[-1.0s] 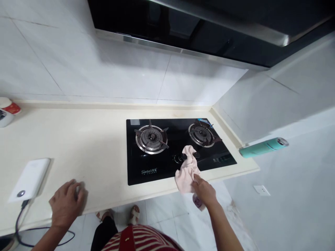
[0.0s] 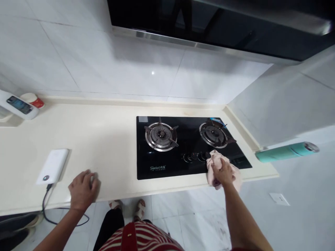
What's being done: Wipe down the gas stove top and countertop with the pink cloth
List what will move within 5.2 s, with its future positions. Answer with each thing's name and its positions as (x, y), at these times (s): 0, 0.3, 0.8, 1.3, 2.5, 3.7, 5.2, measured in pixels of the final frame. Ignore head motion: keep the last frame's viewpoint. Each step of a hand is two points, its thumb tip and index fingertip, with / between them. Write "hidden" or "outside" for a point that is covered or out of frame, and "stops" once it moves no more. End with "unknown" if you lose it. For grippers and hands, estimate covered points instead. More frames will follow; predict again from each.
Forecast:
pink cloth: (221, 171) (207, 176) (124, 183) (104, 186) (91, 182) (116, 188) (107, 182)
left hand: (95, 180)/(94, 176) (96, 180)/(95, 176) (96, 181)/(96, 176) (93, 195)/(94, 182) (95, 185)/(94, 175) (127, 198)/(127, 188) (118, 187)/(117, 177)
right hand: (215, 163)/(222, 159) (199, 171)/(207, 170) (108, 198)/(110, 184) (131, 169)/(132, 164) (145, 169)/(148, 161) stops

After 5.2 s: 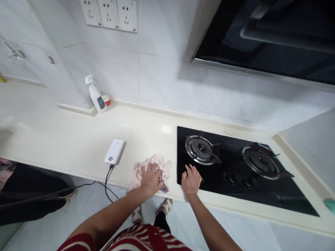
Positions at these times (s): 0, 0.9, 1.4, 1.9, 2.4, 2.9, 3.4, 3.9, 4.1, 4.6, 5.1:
pink cloth: (152, 174) (165, 185) (223, 238) (203, 183) (175, 174) (177, 163) (172, 137) (175, 125) (161, 128) (163, 158) (161, 123)
left hand: (161, 181)/(161, 173) (137, 167)/(138, 163) (136, 166)/(137, 162) (137, 166)/(138, 162) (136, 167)/(137, 163) (135, 168)/(138, 163) (135, 169)/(138, 164) (135, 170)/(138, 165) (135, 170)/(138, 164) (138, 169)/(138, 163) (138, 170)/(138, 164)
right hand: (186, 172)/(185, 166) (160, 190)/(161, 180) (232, 220)/(235, 218) (191, 173)/(198, 170) (175, 170)/(176, 165) (172, 162)/(176, 155) (170, 135)/(170, 131) (172, 122)/(174, 121) (154, 126)/(154, 123) (161, 161)/(159, 154) (157, 120)/(161, 119)

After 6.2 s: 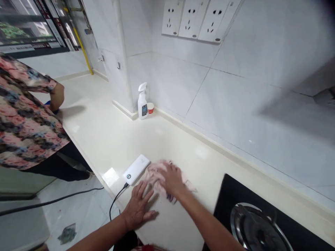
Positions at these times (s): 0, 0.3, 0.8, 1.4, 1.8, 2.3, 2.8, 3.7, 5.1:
pink cloth: (166, 179) (202, 155) (172, 203) (197, 178) (166, 204) (148, 235) (169, 225) (167, 172) (203, 184)
left hand: (154, 212)/(154, 193) (154, 211)/(155, 192) (151, 207)/(153, 194) (145, 200)/(149, 192) (145, 202)/(149, 189) (145, 202)/(150, 192) (145, 202)/(149, 194) (143, 204)/(146, 191) (145, 204)/(149, 200)
right hand: (160, 180)/(159, 169) (198, 153)/(200, 149) (160, 220)/(161, 204) (188, 176)/(191, 170) (150, 215)/(157, 198) outside/(146, 235) (208, 242)/(207, 226) (156, 169)/(164, 161) (201, 180)/(212, 179)

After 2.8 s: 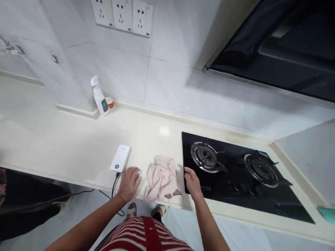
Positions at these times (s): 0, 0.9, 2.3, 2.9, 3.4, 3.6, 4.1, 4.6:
pink cloth: (162, 180) (148, 149) (173, 145) (155, 140) (165, 183) (169, 163) (136, 185) (149, 193)
left hand: (140, 178)/(140, 171) (139, 180)/(137, 169) (140, 179)/(142, 175) (140, 181)/(141, 175) (140, 182)/(141, 173) (140, 182)/(141, 173) (135, 195)/(137, 186) (139, 189)/(141, 182)
right hand: (186, 173)/(183, 167) (138, 152)/(141, 143) (171, 144)/(177, 140) (149, 141)/(152, 136) (160, 183)/(161, 174) (165, 166)/(167, 161) (128, 193)/(127, 181) (141, 208)/(142, 193)

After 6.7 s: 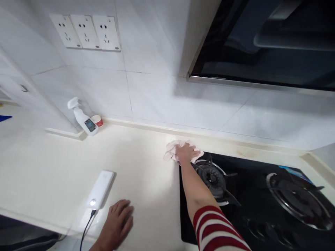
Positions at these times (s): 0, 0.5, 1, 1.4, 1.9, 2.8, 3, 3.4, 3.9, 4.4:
pink cloth: (182, 151) (174, 173) (172, 230) (166, 236) (168, 220) (171, 159) (170, 148) (140, 186) (182, 193) (208, 229)
right hand: (179, 144)/(184, 143) (167, 171)/(170, 164) (167, 227)/(170, 217) (173, 230)/(174, 220) (170, 221)/(176, 208) (163, 162)/(168, 151) (162, 150)/(166, 142) (134, 197)/(133, 184) (180, 200)/(178, 189) (208, 240)/(205, 225)

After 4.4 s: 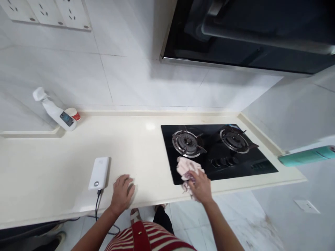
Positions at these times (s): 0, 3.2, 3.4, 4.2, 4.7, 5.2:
pink cloth: (189, 174) (136, 160) (153, 177) (130, 137) (157, 158) (152, 139)
left hand: (132, 186)/(133, 181) (151, 171)/(145, 158) (165, 195)/(161, 179) (143, 137)/(135, 131) (165, 170)/(164, 160) (158, 140)/(156, 134)
right hand: (191, 180)/(188, 172) (187, 177)/(188, 169) (187, 177)/(187, 169) (186, 175)/(187, 169) stops

